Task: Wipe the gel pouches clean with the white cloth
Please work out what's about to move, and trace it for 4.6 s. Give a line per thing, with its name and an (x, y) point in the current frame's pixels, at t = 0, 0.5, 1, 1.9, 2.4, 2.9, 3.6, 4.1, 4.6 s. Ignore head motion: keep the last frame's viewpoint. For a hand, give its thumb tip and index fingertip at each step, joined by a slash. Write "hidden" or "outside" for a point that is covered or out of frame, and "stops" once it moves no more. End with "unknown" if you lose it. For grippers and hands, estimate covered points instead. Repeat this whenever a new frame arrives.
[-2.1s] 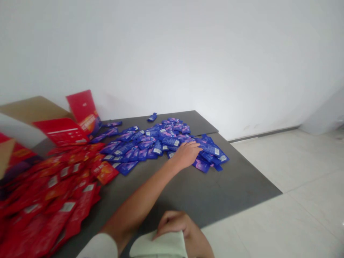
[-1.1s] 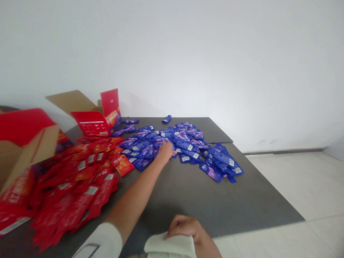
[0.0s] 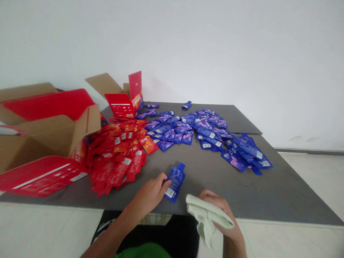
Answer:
white cloth: (207, 217) (178, 179) (169, 183) (170, 180) (170, 176) (168, 182) (167, 188) (163, 194) (194, 166)
blue gel pouch: (174, 182) (171, 184) (174, 174) (172, 178) (171, 182) (175, 173) (175, 174) (175, 176) (172, 178)
left hand: (169, 182)/(168, 184) (169, 217)/(173, 203) (170, 213)/(173, 199) (169, 212)/(171, 203) (169, 212)/(172, 203) (169, 212)/(171, 203) (169, 212)/(170, 204) (169, 212)/(168, 207) (168, 190)/(171, 182)
right hand: (205, 214)/(198, 216) (184, 182)/(176, 171) (179, 184)/(169, 173) (177, 182)/(172, 174) (177, 178)/(170, 170) (176, 181)/(168, 173) (173, 189)/(165, 181) (171, 192)/(162, 184) (200, 167)/(194, 158)

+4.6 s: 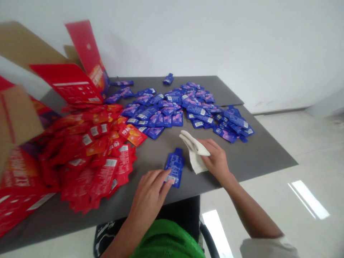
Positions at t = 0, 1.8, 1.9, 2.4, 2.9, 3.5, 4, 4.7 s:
white cloth: (195, 150) (230, 192) (227, 195) (219, 199) (219, 197) (224, 197) (196, 164) (170, 182)
blue gel pouch: (174, 168) (234, 117) stops
blue gel pouch: (177, 119) (177, 119) (177, 119) (177, 119) (178, 115) (175, 163) (174, 170) (173, 162)
left hand: (172, 182)/(172, 172) (226, 126)/(224, 126) (215, 127)/(211, 127) (185, 126)/(178, 118) (189, 121)/(184, 115) (175, 162)/(169, 147) (178, 204)/(180, 188) (179, 199)/(176, 192)
right hand: (200, 150)/(193, 141) (240, 207)/(211, 203) (230, 207)/(210, 202) (225, 206)/(210, 200) (226, 203)/(212, 197) (225, 197)/(216, 197) (198, 163)/(192, 155) (177, 176)/(165, 173)

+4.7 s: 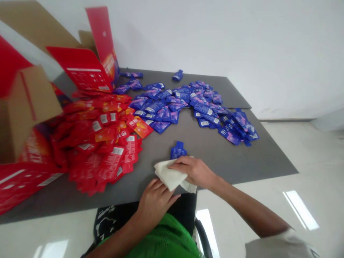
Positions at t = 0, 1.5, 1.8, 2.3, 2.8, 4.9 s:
white cloth: (172, 175) (170, 177) (175, 142) (173, 154) (204, 161) hidden
blue gel pouch: (177, 157) (177, 157) (176, 161) (176, 165) (177, 161) (248, 119)
left hand: (179, 192)/(177, 186) (178, 192)/(175, 187) (179, 191)/(180, 182) (179, 192)/(180, 183) (178, 164)/(171, 149) (252, 114)/(245, 115)
right hand: (179, 170)/(169, 166) (179, 174)/(169, 167) (181, 143)/(174, 137) (179, 154)/(170, 147) (210, 161)/(204, 151) unknown

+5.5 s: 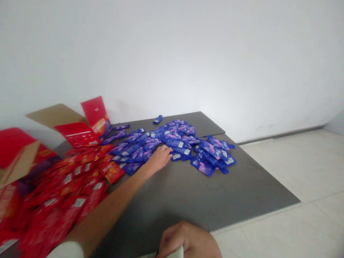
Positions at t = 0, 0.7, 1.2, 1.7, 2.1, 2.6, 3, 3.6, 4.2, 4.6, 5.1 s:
white cloth: hidden hidden outside (165, 246) (157, 191) (161, 185) (140, 208) (145, 187) (134, 205) (138, 191) (140, 188)
blue gel pouch: hidden (176, 142) (161, 188) (145, 205) (145, 203) (139, 207) (137, 212) (135, 213) (135, 214) (134, 212) (135, 211)
left hand: (169, 155)/(172, 151) (180, 143)/(180, 138) (158, 200)/(171, 194) (144, 247)/(154, 227) (148, 242)/(151, 224) (144, 238)/(148, 229) (136, 255)/(141, 234) (132, 257)/(138, 239) outside/(136, 243) stops

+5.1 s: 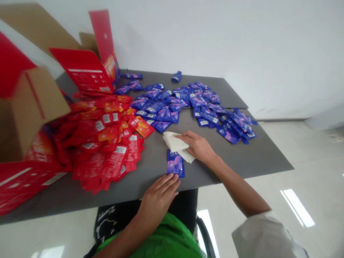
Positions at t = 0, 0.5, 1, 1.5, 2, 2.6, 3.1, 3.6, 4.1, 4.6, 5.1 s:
white cloth: (177, 145) (174, 143) (174, 150) (174, 168) (209, 158) (218, 182) (230, 201) (231, 203) (227, 197) stops
blue gel pouch: (175, 162) (175, 161) (175, 163) (174, 158) (176, 161) (183, 157) (236, 139) (229, 147) stops
left hand: (176, 190)/(181, 182) (176, 190)/(180, 182) (176, 190)/(180, 182) (177, 190)/(179, 183) (177, 159)/(169, 147) (188, 154)/(186, 156) (235, 145)/(237, 145) (201, 146)/(204, 141) (173, 122)/(166, 115) (173, 119)/(170, 114) (171, 121)/(166, 117)
right hand: (185, 144)/(175, 137) (181, 144)/(172, 138) (179, 150)/(170, 143) (179, 166)/(169, 159) (214, 159)/(209, 149) (220, 178)/(212, 177) (234, 201)/(218, 193) (228, 199)/(218, 195) (225, 195)/(213, 193) (226, 196)/(213, 193) (228, 197)/(214, 195)

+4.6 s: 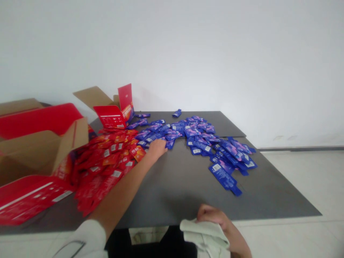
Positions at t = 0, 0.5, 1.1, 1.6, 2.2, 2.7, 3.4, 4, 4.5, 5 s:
white cloth: (207, 237) (208, 240) (212, 242) (208, 236) (148, 194) (142, 199) (161, 186) (166, 179) (163, 182) (154, 191)
blue gel pouch: (160, 147) (157, 148) (166, 176) (157, 193) (162, 189) (162, 188) (154, 196) stops
left hand: (168, 148)/(165, 144) (165, 150)/(161, 147) (156, 166)/(155, 170) (147, 204)/(152, 192) (146, 228)/(149, 214) (146, 227)/(147, 219) (147, 226)/(150, 212) stops
right hand: (203, 234)/(195, 233) (205, 235)/(196, 234) (206, 234)/(199, 233) (206, 230)/(200, 232) (158, 196)/(149, 185) (156, 199)/(147, 187) (170, 189)/(161, 178) (175, 183)/(167, 171) (173, 184)/(164, 172) (164, 193)/(154, 181)

